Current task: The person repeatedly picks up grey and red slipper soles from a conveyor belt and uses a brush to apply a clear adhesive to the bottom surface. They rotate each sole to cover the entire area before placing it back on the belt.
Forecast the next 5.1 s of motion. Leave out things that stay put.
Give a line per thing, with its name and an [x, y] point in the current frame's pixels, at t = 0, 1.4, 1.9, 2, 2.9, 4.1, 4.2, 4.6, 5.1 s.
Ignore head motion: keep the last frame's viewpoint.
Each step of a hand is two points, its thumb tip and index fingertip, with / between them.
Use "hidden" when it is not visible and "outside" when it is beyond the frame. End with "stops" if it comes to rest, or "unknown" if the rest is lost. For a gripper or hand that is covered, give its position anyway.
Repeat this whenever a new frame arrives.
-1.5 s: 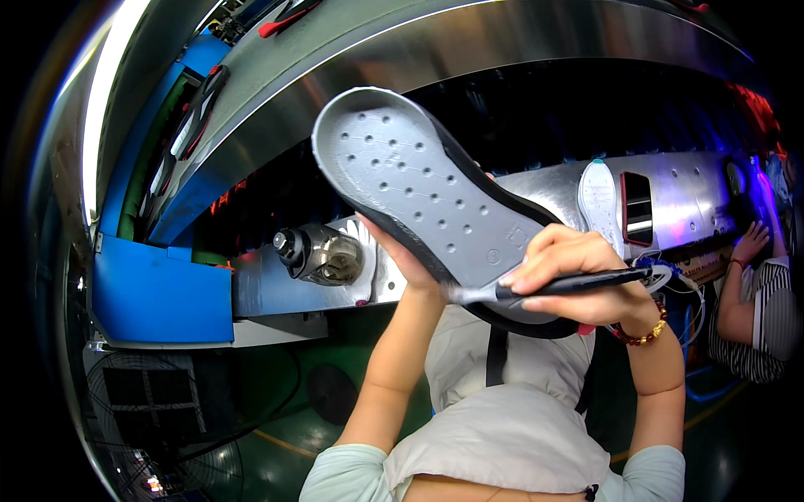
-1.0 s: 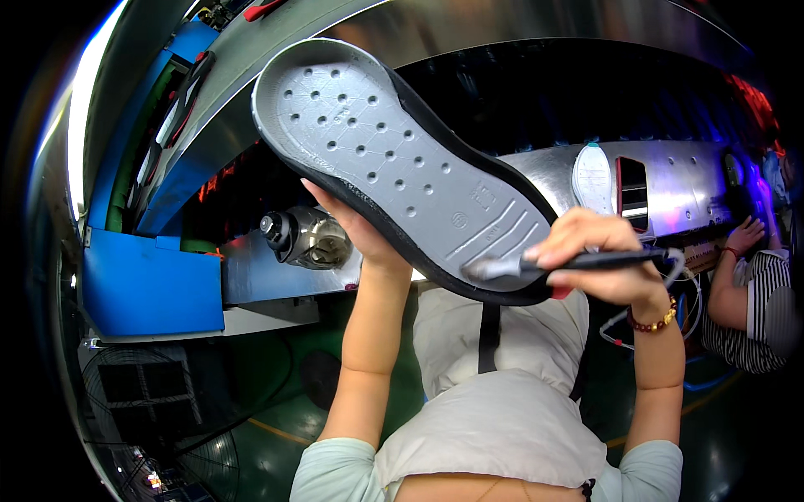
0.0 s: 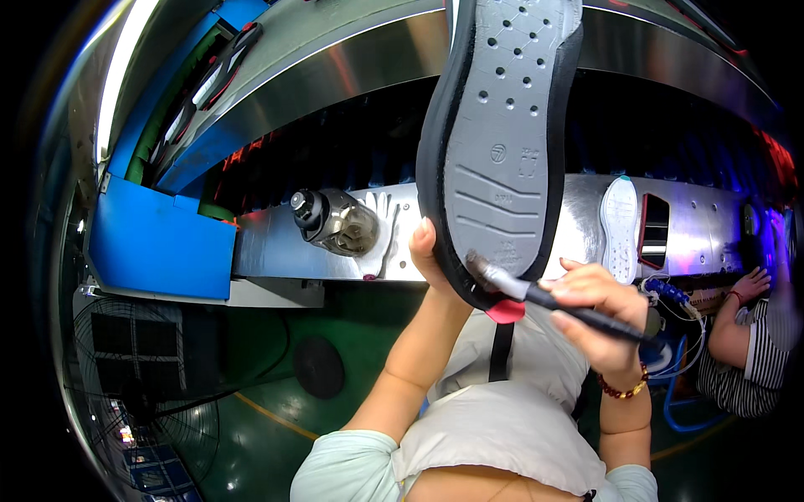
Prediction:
black-handled glue brush: [553, 299] [589, 301] [620, 284] [613, 272] [586, 209] [590, 245] [606, 203] [586, 263] [608, 274]
grey, black and red sole: [500, 138] [564, 250] [544, 268] [544, 266] [533, 233] [531, 228] [537, 229] [502, 193] [458, 176]
left hand: [394, 231]/[455, 179] [520, 214]/[547, 227] [486, 234]/[515, 243] [480, 236]/[509, 244] [488, 206]/[548, 224] [467, 209]/[548, 202] [471, 208]/[554, 208] [444, 194]/[515, 165] [386, 184]/[477, 124]
right hand: [556, 318]/[559, 298] [577, 321]/[567, 310] [605, 308]/[593, 299] [602, 297]/[591, 285] [579, 212]/[576, 198] [577, 248]/[570, 228] [589, 215]/[584, 197] [577, 275]/[573, 256] [588, 302]/[585, 282]

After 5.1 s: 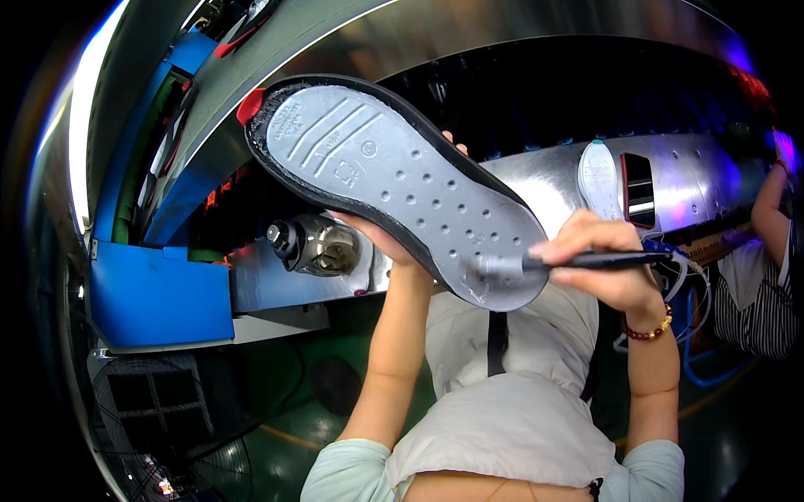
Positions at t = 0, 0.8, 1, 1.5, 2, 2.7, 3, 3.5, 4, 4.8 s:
black-handled glue brush: [568, 261] [547, 304] [544, 300] [574, 277] [614, 264] [594, 248] [597, 163] [616, 193] [642, 214] [646, 223]
grey, black and red sole: [396, 188] [469, 154] [511, 178] [520, 252] [505, 254] [499, 236] [500, 231] [460, 215] [485, 202] [252, 16]
left hand: [327, 213]/[406, 130] [385, 229]/[435, 194] [427, 208]/[471, 201] [485, 224]/[504, 242] [437, 241]/[455, 245] [406, 246]/[438, 244] [432, 234]/[461, 235] [414, 240]/[459, 223] [397, 245]/[435, 236] [214, 39]/[235, 25]
right hand: [550, 294]/[542, 275] [543, 315]/[533, 296] [547, 318]/[536, 304] [574, 305]/[556, 298] [606, 287]/[591, 274] [593, 267]/[575, 241] [581, 176]/[575, 166] [631, 189]/[619, 177] [647, 208]/[639, 198] [646, 215]/[640, 206]

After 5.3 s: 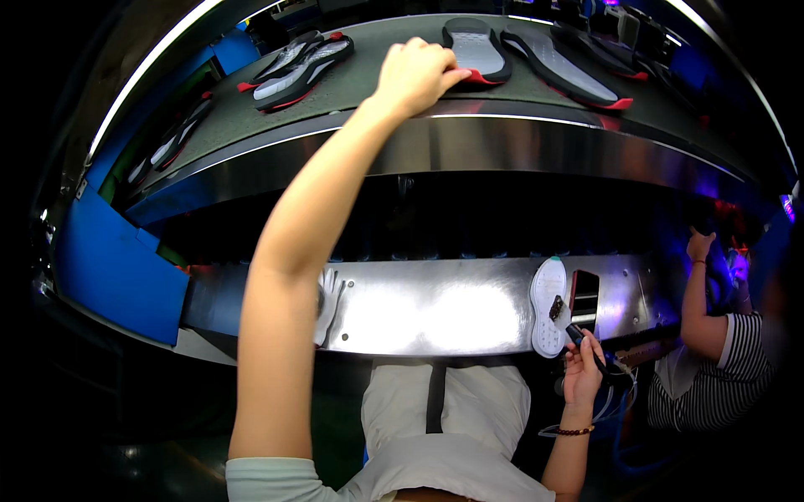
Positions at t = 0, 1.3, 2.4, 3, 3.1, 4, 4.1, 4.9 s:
black-handled glue brush: [583, 341] [520, 302] [500, 331] [500, 347] [507, 359] [522, 374] [525, 349] [487, 357]
grey, black and red sole: [475, 51] [424, 303] [448, 327] [414, 281] [407, 278] [393, 251] [393, 245] [432, 228]
left hand: [466, 75]/[447, 70] [369, 278]/[411, 261] [395, 284]/[453, 270] [347, 271]/[424, 228] [335, 266]/[415, 218] [303, 225]/[350, 190] [301, 210]/[345, 179] [353, 282]/[391, 253]
right hand: [585, 341]/[583, 330] [517, 304]/[515, 290] [478, 337]/[472, 320] [493, 358]/[489, 343] [501, 364]/[497, 351] [517, 386]/[512, 371] [530, 367]/[526, 352] [484, 372]/[483, 355]

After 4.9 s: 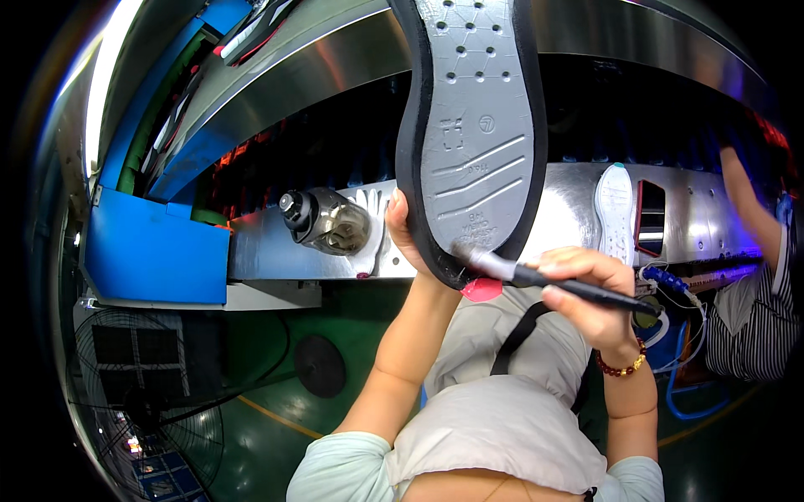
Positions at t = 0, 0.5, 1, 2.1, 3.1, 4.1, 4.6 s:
black-handled glue brush: [550, 281] [553, 275] [592, 286] [599, 251] [575, 300] [594, 299] [583, 305]
grey, black and red sole: [472, 125] [495, 126] [562, 217] [481, 200] [500, 215] [464, 173] [455, 165]
left hand: [385, 200]/[426, 160] [390, 175]/[441, 143] [487, 193]/[531, 198] [460, 193]/[496, 187] [433, 189]/[499, 178] [375, 181]/[462, 122] [346, 169]/[436, 103]
right hand: [547, 299]/[546, 278] [548, 300]/[542, 281] [570, 313]/[561, 299] [591, 270]/[588, 245] [552, 306]/[548, 294] [573, 311]/[567, 295] [581, 318]/[579, 301]

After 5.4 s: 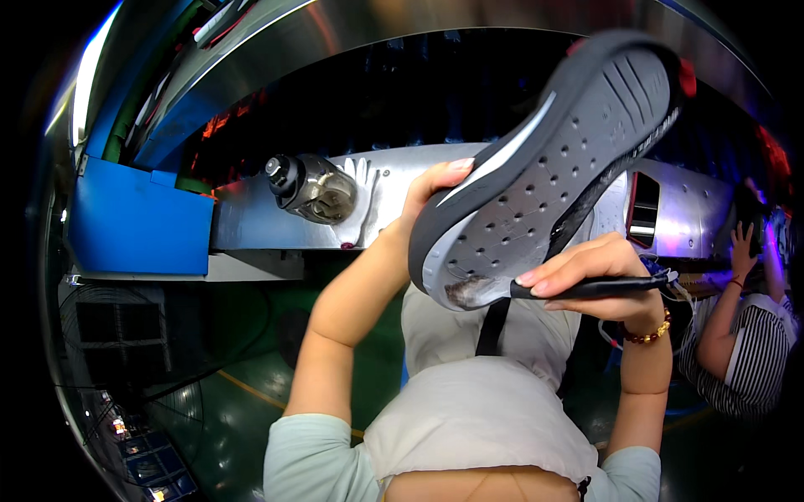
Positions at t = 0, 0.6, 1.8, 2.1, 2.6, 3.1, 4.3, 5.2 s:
black-handled glue brush: [553, 289] [588, 287] [637, 195] [651, 243] [637, 251] [635, 249] [630, 230] [555, 253]
grey, black and red sole: [550, 176] [530, 252] [522, 226] [430, 94] outside outside stops
grey, black and red sole: outside outside outside outside outside hidden [468, 202] [508, 195]
left hand: [452, 168]/[511, 164] [500, 211]/[516, 239] [453, 216]/[490, 222] [328, 120]/[403, 107] outside outside [387, 163]/[445, 146] [442, 155]/[506, 157]
right hand: [556, 308]/[549, 288] [585, 310]/[573, 300] [614, 193]/[614, 180] [664, 263]/[659, 239] [647, 254]/[641, 239] [640, 245]/[635, 234] [632, 236]/[630, 217] [532, 243]/[531, 229]

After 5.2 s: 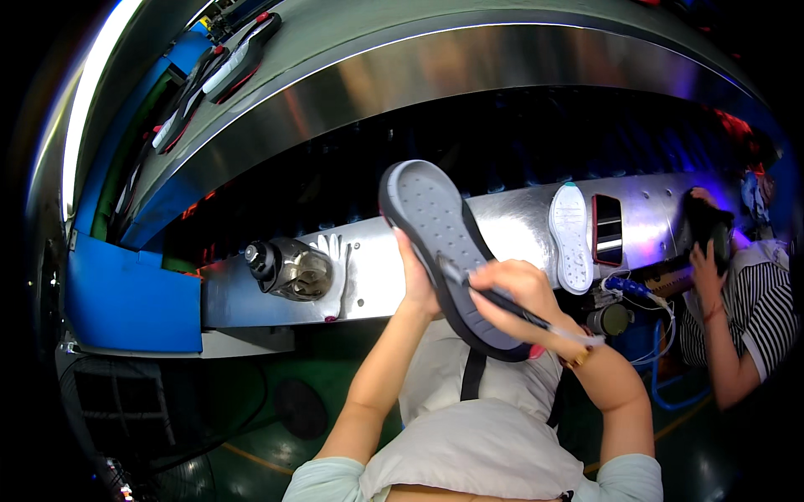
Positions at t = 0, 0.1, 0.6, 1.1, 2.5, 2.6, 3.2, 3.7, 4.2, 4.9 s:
black-handled glue brush: [505, 302] [516, 340] [513, 300] [524, 274] [544, 296] [525, 295] [511, 339] [524, 355] [539, 329] [589, 312]
grey, black and red sole: [455, 260] [439, 263] [468, 288] [451, 258] [432, 184] [437, 175] [445, 174] [466, 184] [522, 258] [495, 292]
left hand: [394, 231]/[454, 220] [375, 234]/[437, 218] [386, 250]/[452, 225] [363, 234]/[419, 199] [295, 210]/[393, 150] [327, 244]/[415, 180] [350, 250]/[391, 211] [351, 232]/[399, 194] [456, 227]/[496, 229] [438, 257]/[469, 263]
right hand: [482, 298]/[479, 286] [497, 337]/[492, 325] [503, 301]/[493, 284] [511, 291]/[503, 274] [558, 310]/[549, 285] [544, 311]/[537, 286] [516, 348]/[511, 327] [516, 361]/[507, 346] [540, 344]/[528, 332] [577, 324]/[566, 316]

